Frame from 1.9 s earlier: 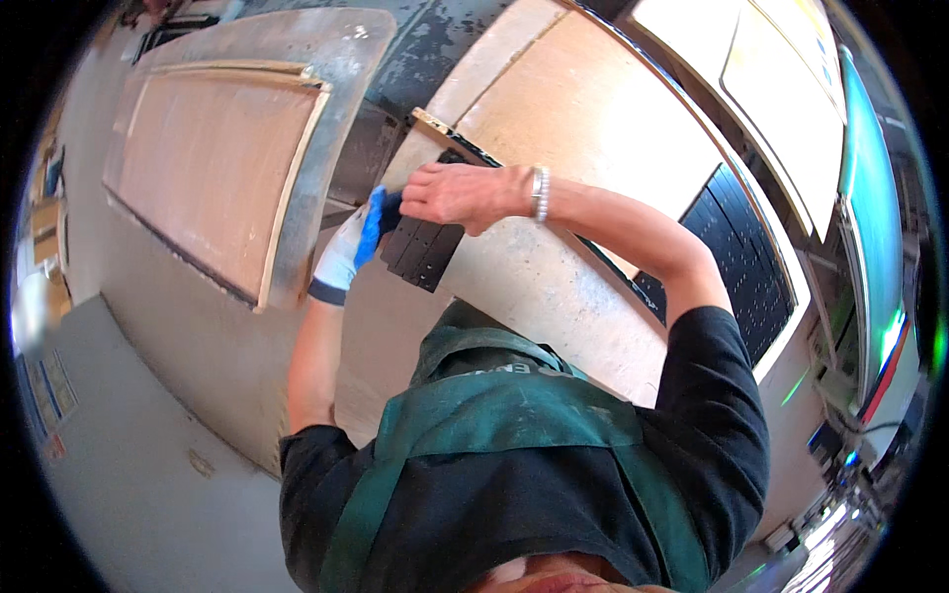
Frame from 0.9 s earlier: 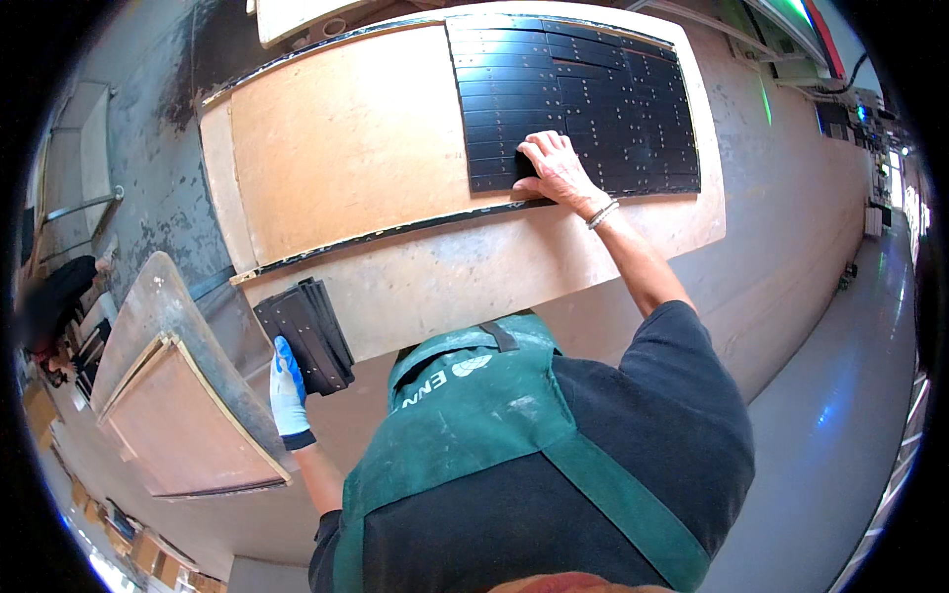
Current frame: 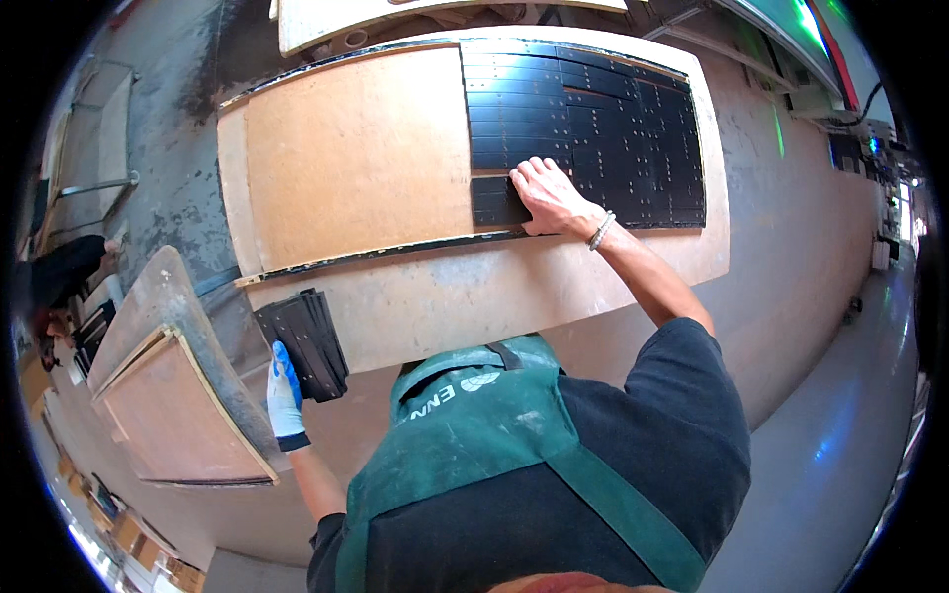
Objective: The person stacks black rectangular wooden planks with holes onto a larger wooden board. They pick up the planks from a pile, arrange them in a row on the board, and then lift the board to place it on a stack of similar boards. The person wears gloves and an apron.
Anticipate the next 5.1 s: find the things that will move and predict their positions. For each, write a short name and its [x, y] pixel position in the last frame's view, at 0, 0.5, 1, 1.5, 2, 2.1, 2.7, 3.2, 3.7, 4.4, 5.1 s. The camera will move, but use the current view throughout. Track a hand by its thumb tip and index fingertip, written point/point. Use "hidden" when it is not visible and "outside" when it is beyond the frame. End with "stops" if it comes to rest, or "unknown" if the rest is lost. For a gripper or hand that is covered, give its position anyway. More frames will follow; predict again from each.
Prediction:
large stack of black planks: [304, 344] [305, 345] [312, 339] [329, 345] [305, 344] [308, 348] [311, 349] [306, 351] [305, 355] [313, 349] [320, 343]
bunch of black planks: [513, 200] [513, 150] [450, 195] [276, 382] hidden hidden hidden hidden hidden hidden hidden
bunch of black planks: [513, 98] [513, 98] [513, 98] [513, 98] [513, 98] [513, 98] [513, 98] [508, 110] [498, 59] [421, 188] [360, 336]
left hand: [275, 347]/[294, 339] [276, 352]/[288, 341] [289, 343]/[298, 336] [277, 344]/[291, 327] [274, 346]/[284, 325] [283, 351]/[289, 331] [280, 354]/[278, 332] [279, 356]/[278, 347] [276, 363]/[275, 355] [291, 351]/[302, 344] [282, 348]/[293, 337]
right hand: [532, 217]/[523, 180] [534, 170]/[522, 129] [488, 198]/[462, 157] [320, 345]/[286, 361] [304, 351]/[328, 323] [291, 354]/[306, 329] [443, 203]/[443, 168] [516, 136]/[511, 93] [511, 80]/[499, 40] [449, 187]/[409, 168] [388, 332]/[375, 325]

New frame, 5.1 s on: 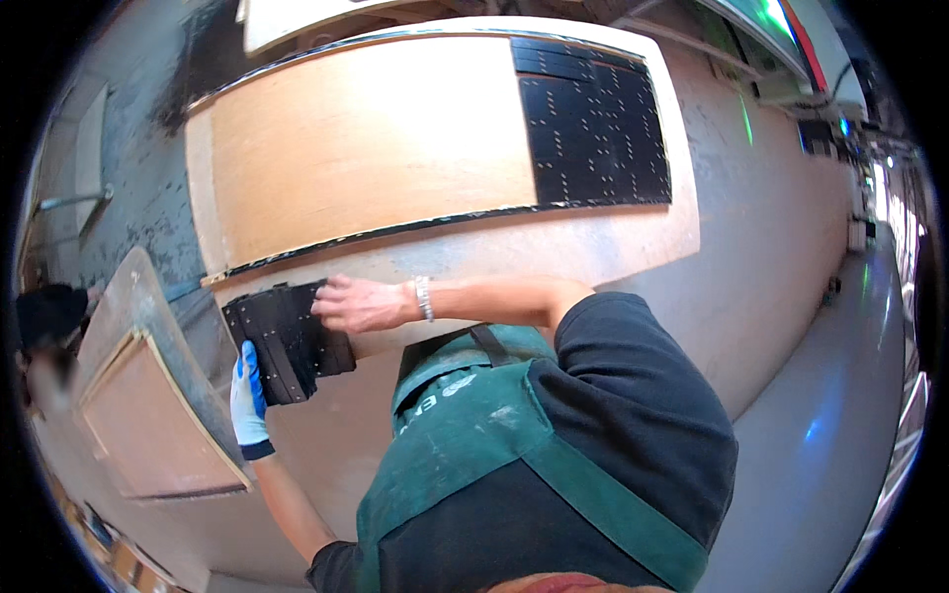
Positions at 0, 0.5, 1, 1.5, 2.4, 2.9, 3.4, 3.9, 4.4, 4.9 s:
bunch of black planks: [572, 182] [562, 180] [557, 176] [558, 128] [407, 241] [329, 331] hidden hidden hidden hidden
bunch of black planks: [558, 101] [558, 101] [558, 101] [558, 101] [558, 101] [558, 101] [558, 101] [547, 100] [540, 54] [542, 84]
left hand: [246, 349]/[259, 340] [232, 356]/[246, 348] [232, 358]/[246, 348] [233, 357]/[248, 348] [249, 343]/[268, 344] [251, 348]/[260, 337] [237, 357]/[254, 348] [235, 361]/[248, 353] [232, 364]/[247, 355] [243, 344]/[250, 339]
right hand: [350, 326]/[336, 319] [576, 194]/[566, 162] [568, 194]/[564, 160] [573, 143]/[564, 112] [424, 239]/[384, 236] [338, 340]/[330, 337] [398, 202]/[378, 180] [555, 123]/[550, 86] [553, 75]/[545, 44] [548, 105]/[545, 74]

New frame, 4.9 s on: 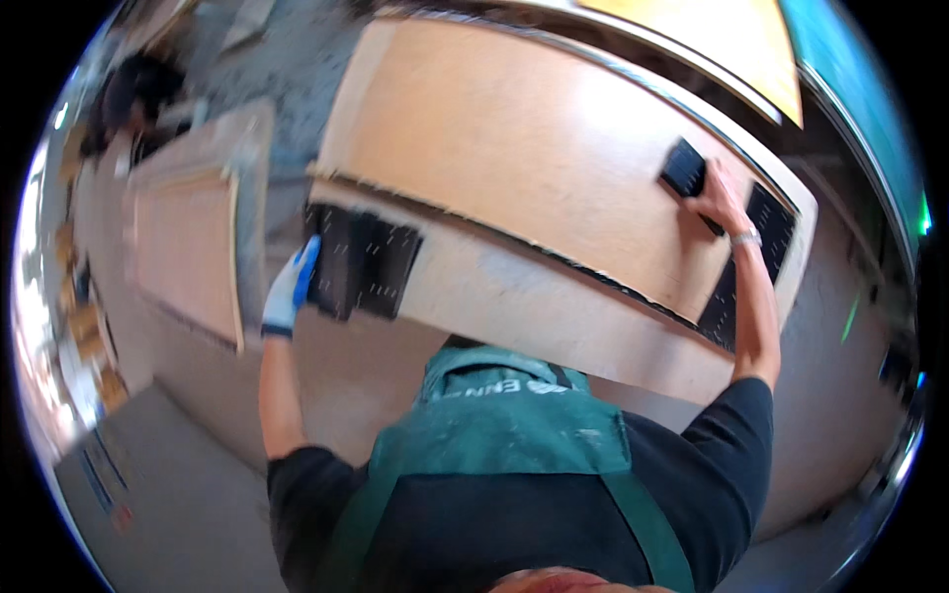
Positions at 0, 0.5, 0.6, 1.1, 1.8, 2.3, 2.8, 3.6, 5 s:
large stack of black planks: [360, 261] [352, 265] [352, 267] [355, 261] [345, 261] [334, 262] [336, 261] [338, 262] [358, 268]
bunch of black planks: [697, 181] [401, 269] [391, 284] [379, 275] hidden hidden hidden hidden hidden
bunch of black planks: [722, 319] [722, 319] [722, 319] [722, 319] [723, 317] [728, 314] [723, 310] [697, 286] hidden
bunch of black planks: hidden hidden hidden hidden [741, 269] [741, 269] [741, 269] [741, 269] [477, 287]
left hand: [313, 245]/[321, 243] [318, 251]/[327, 250] [321, 251]/[329, 254] [317, 252]/[329, 243] [299, 254]/[297, 242] [289, 255]/[287, 243] [285, 254]/[290, 244] [289, 254]/[290, 243] [308, 259]/[316, 270]
right hand: [692, 201]/[704, 172] [412, 281]/[386, 276] [400, 287]/[379, 283] [398, 289]/[390, 285] [728, 322]/[734, 297] [716, 324]/[729, 297] [711, 318]/[720, 298] [683, 295]/[693, 265] [492, 293]/[460, 284]

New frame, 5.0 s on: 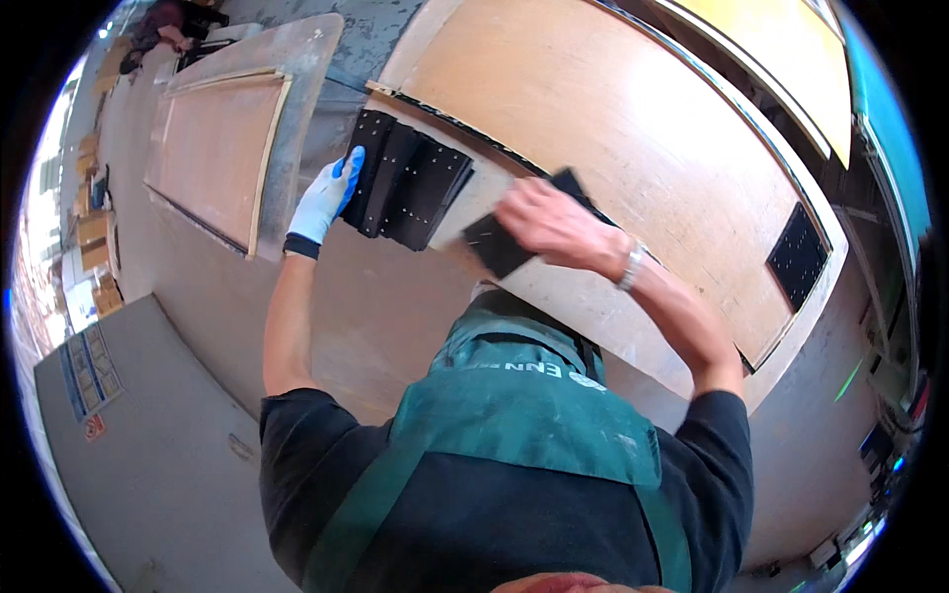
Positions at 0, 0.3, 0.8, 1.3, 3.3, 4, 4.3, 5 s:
large stack of black planks: [403, 181] [395, 174] [392, 174] [394, 179] [397, 183] [396, 173] [386, 181] [375, 179]
bunch of black planks: [526, 222] [438, 199] [429, 194] hidden hidden hidden hidden hidden
bunch of black planks: [798, 256] [798, 256] [798, 256] [798, 256] [742, 239] [421, 198] [411, 198] hidden
left hand: [356, 157]/[359, 174] [373, 149]/[370, 170] [365, 152]/[369, 175] [346, 170]/[345, 150] [345, 182]/[351, 156] [364, 178]/[374, 151] [374, 170]/[374, 157] [307, 171]/[331, 152]
right hand: [538, 233]/[510, 213] [440, 207]/[420, 200] [439, 209]/[434, 205] [762, 244]/[779, 220] [741, 264]/[756, 226] [422, 202]/[399, 197] [427, 204]/[403, 196] [412, 159]/[401, 125]

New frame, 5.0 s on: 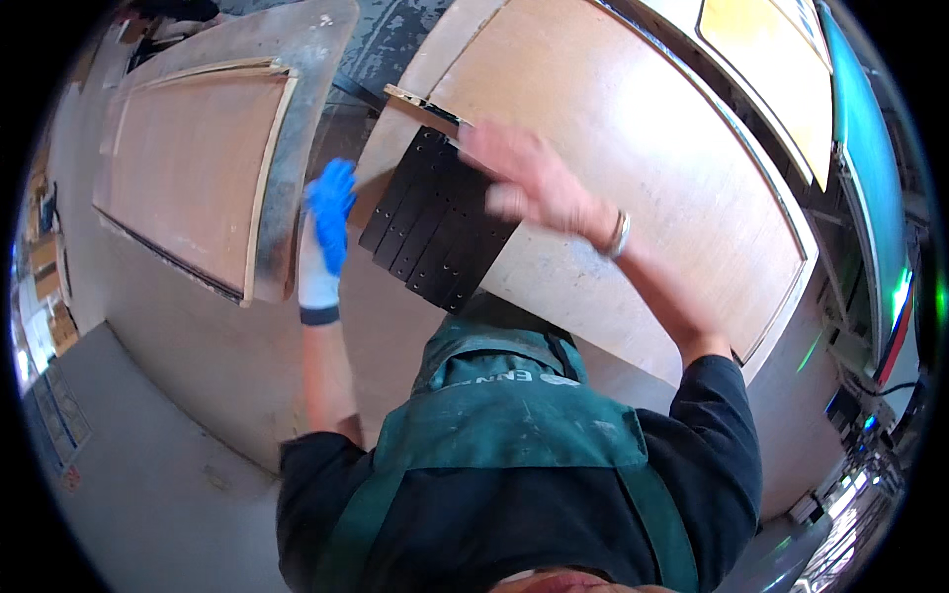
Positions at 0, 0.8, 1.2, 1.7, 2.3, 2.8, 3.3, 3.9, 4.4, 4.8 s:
large stack of black planks: [437, 219] [447, 228] [447, 226] [446, 224] [436, 226] [440, 223] [443, 226] [442, 224] [443, 231] [463, 278]
left hand: [323, 196]/[344, 169] [338, 245]/[372, 222] [385, 263]/[410, 240] [436, 253]/[427, 231] [318, 183]/[347, 173] [411, 133]/[438, 157] [389, 154]/[424, 170] [373, 161]/[408, 173] [380, 206]/[413, 209] [398, 277]/[418, 250]
right hand: [493, 203]/[466, 153] [421, 107]/[398, 138] [498, 141]/[466, 150] [481, 152]/[455, 152] [541, 247]/[518, 238] [516, 205]/[516, 207] [506, 243]/[502, 231] [505, 258]/[495, 235] [496, 267]/[500, 242] [516, 313]/[500, 284]

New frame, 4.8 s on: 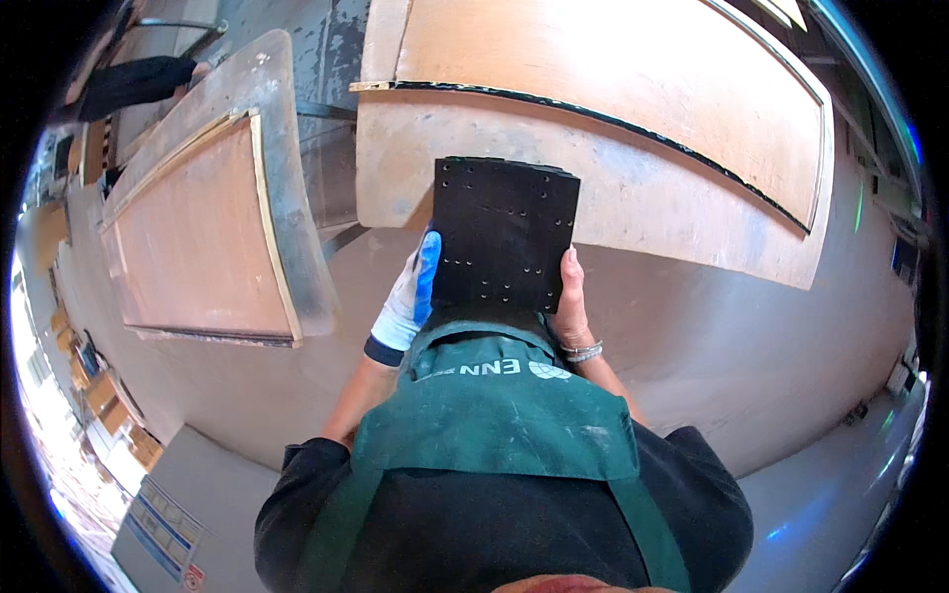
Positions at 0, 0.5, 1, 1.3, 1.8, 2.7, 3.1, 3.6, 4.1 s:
large stack of black planks: [503, 234] [506, 234] [510, 241] [511, 256] [518, 267] [537, 256] [465, 273] [334, 371] [268, 402]
left hand: [436, 260]/[447, 227] [425, 241]/[430, 218] [439, 245]/[455, 228] [432, 248]/[443, 230] [445, 266]/[448, 244] [480, 283]/[455, 240] [409, 329]/[399, 288] [340, 428]/[308, 397] [281, 433]/[272, 422]
right hand: [571, 249]/[543, 228] [568, 239]/[554, 224] [558, 251]/[545, 236] [560, 258]/[547, 244] [562, 265]/[550, 253] [584, 269]/[572, 259] [526, 251]/[512, 242] [363, 335]/[358, 322] [256, 371]/[261, 364]

